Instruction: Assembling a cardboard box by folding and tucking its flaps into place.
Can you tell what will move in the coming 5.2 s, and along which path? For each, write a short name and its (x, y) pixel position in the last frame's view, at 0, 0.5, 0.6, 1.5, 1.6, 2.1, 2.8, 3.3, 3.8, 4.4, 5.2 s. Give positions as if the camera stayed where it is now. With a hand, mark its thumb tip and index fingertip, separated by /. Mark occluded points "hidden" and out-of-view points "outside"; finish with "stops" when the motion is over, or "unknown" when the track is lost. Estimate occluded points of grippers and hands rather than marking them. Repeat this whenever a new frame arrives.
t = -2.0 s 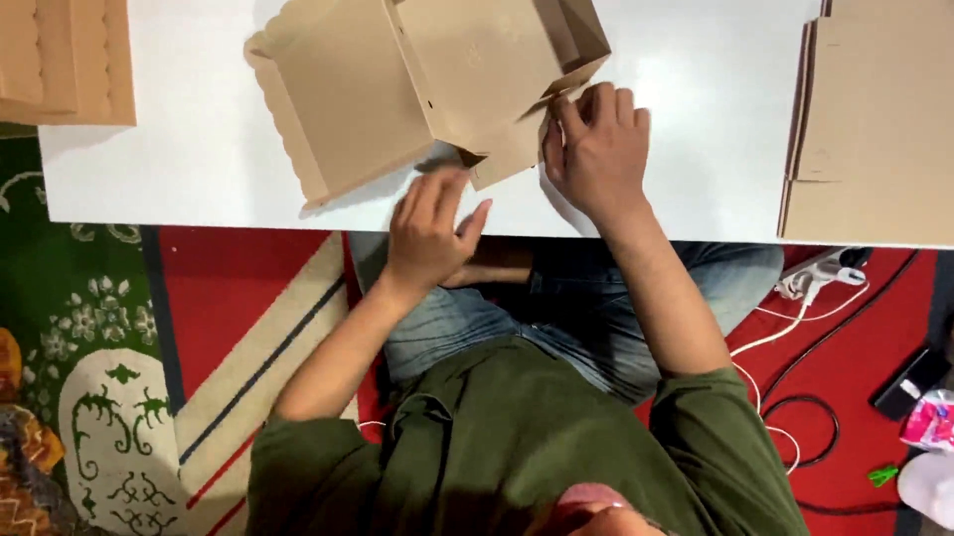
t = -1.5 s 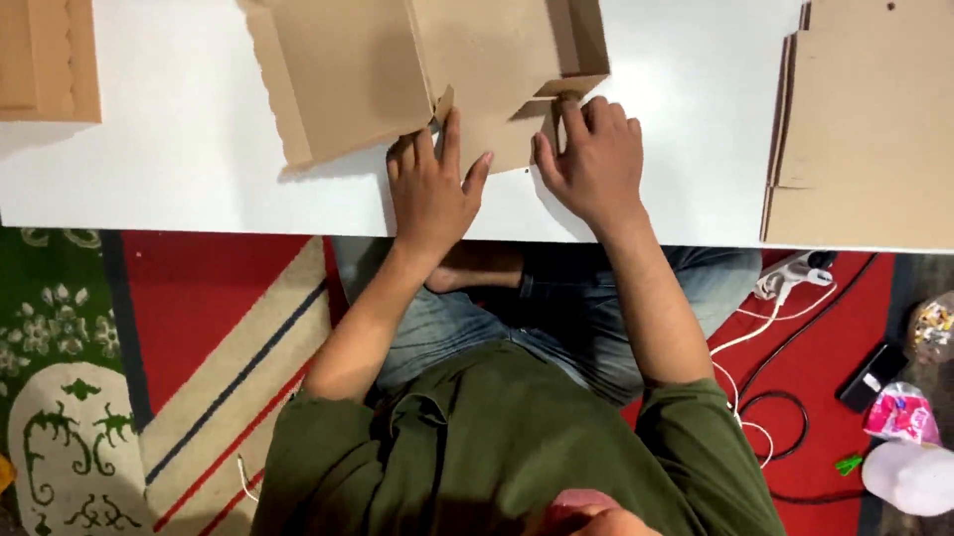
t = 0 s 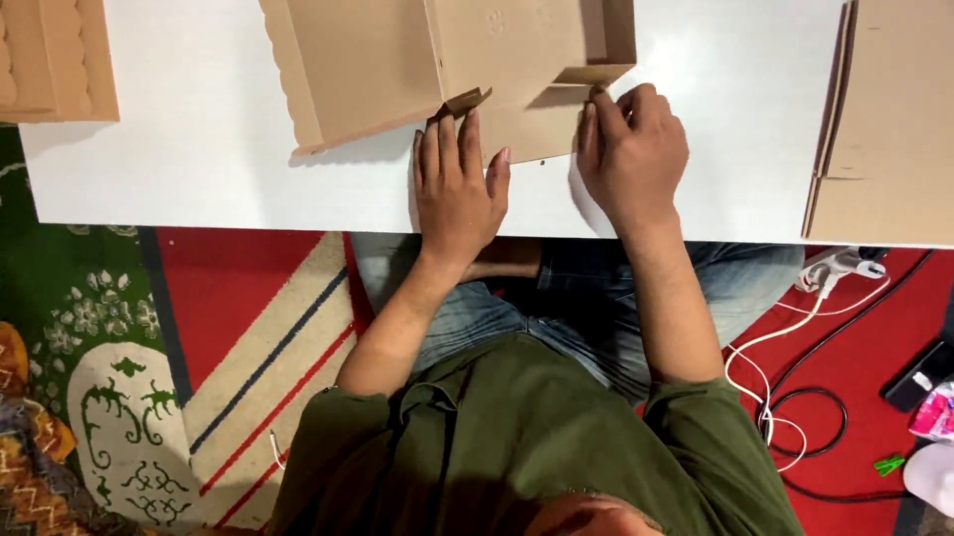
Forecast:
left hand: (503, 150)/(473, 113) (504, 149)/(473, 114) (503, 149)/(470, 115) (494, 150)/(465, 114) (493, 149)/(465, 114) (491, 147)/(464, 114) (495, 148)/(469, 115) (498, 148)/(478, 117) (502, 152)/(480, 108) (501, 154)/(491, 109) (497, 150)/(487, 113)
right hand: (595, 107)/(596, 92) (578, 113)/(578, 96) (573, 113)/(573, 101) (581, 116)/(579, 97) (593, 112)/(592, 86) (592, 114)/(590, 118) (580, 113)/(577, 108) (593, 120)/(581, 101) (594, 118)/(581, 88) (589, 124)/(570, 95) (608, 108)/(602, 86)

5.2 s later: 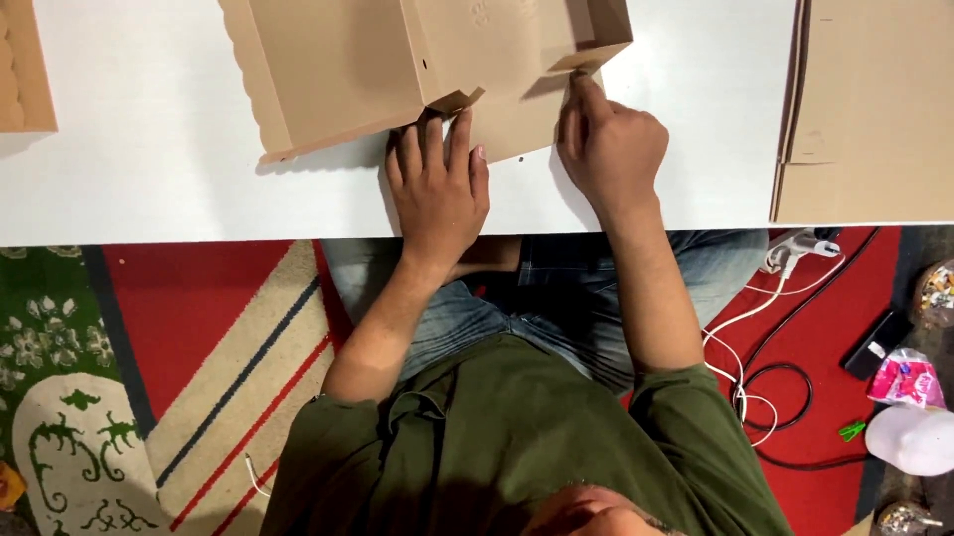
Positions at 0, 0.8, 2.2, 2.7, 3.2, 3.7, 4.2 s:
right hand: (583, 103)/(576, 81) (593, 97)/(590, 71) (576, 118)/(573, 124) (587, 96)/(588, 71) (529, 120)/(526, 87) (492, 168)/(478, 131) (608, 173)/(598, 143)

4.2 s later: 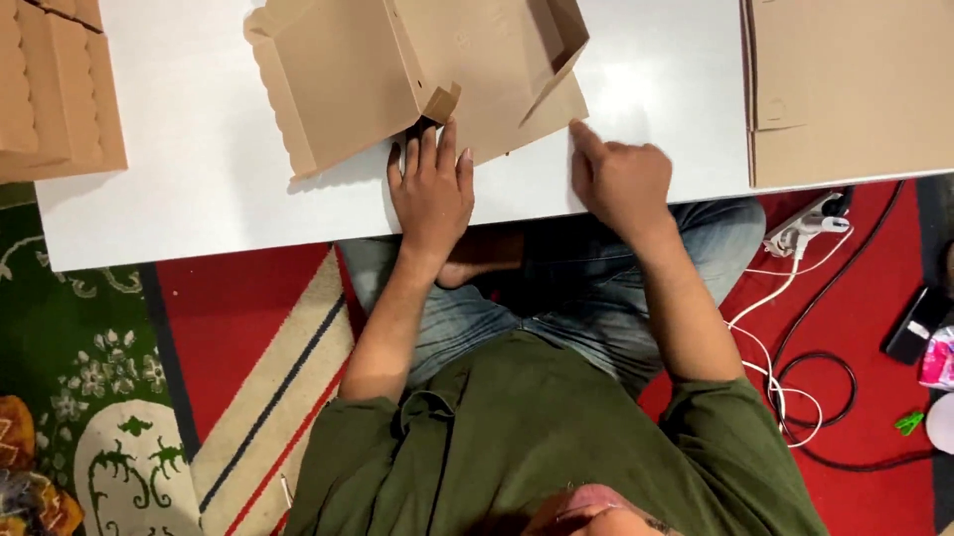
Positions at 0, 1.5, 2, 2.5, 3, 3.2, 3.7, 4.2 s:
partly folded brown cardboard box: (423, 74) (421, 83) (422, 82) (429, 80) (436, 70) (438, 79) (440, 50) (439, 47)
left hand: (469, 154)/(451, 123) (451, 164)/(444, 114) (467, 149)/(447, 118) (511, 139)/(497, 93) (517, 136)/(502, 91) (515, 133)/(500, 89) (494, 120)/(496, 68) (495, 128)/(477, 83)
right hand: (587, 152)/(574, 126) (471, 158)/(451, 119) (584, 124)/(568, 96) (540, 114)/(514, 85) (547, 118)/(521, 94) (551, 112)/(527, 91) (538, 96)/(503, 73) (537, 85)/(527, 72)

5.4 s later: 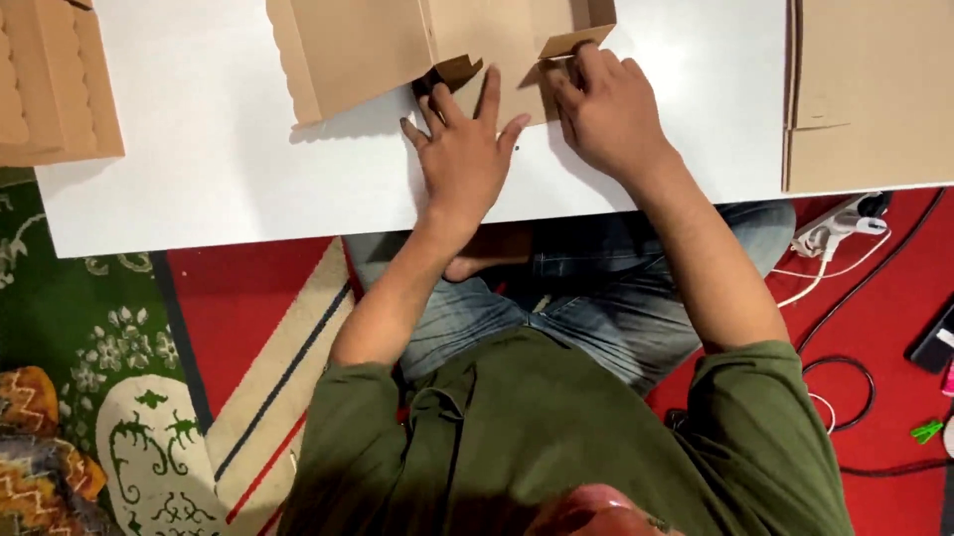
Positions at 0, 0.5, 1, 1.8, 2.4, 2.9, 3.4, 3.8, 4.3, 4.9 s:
left hand: (522, 116)/(490, 69) (528, 117)/(503, 63) (498, 126)/(448, 86) (523, 120)/(501, 68) (497, 128)/(474, 86) (466, 117)/(456, 95) (476, 118)/(454, 75) (496, 119)/(490, 72) (520, 107)/(511, 59) (468, 118)/(451, 88)
right hand: (561, 88)/(552, 66) (551, 91)/(524, 60) (597, 99)/(576, 57) (534, 111)/(518, 70) (593, 122)/(545, 112) (583, 102)/(587, 60) (572, 110)/(588, 53) (567, 99)/(549, 63) (577, 98)/(527, 66) (622, 93)/(603, 56)

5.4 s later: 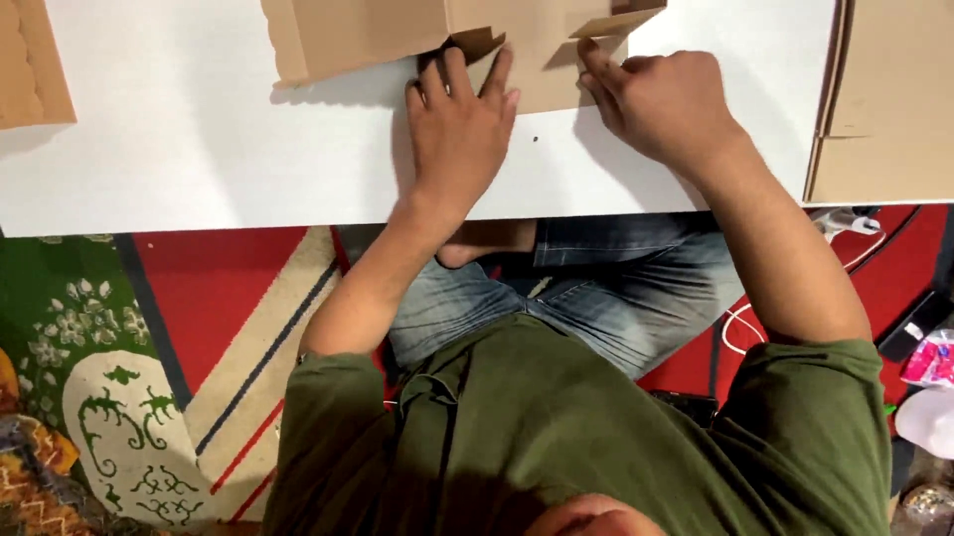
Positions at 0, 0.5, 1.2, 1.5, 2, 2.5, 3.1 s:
left hand: (513, 91)/(506, 44) (528, 92)/(526, 38) (507, 99)/(504, 50) (497, 102)/(491, 58) (491, 99)/(483, 58) stops
right hand: (590, 76)/(587, 42) (546, 91)/(541, 45) (618, 72)/(614, 36) (590, 75)/(595, 34) (506, 84)/(498, 44) (531, 131)/(527, 95) (618, 92)/(621, 49)

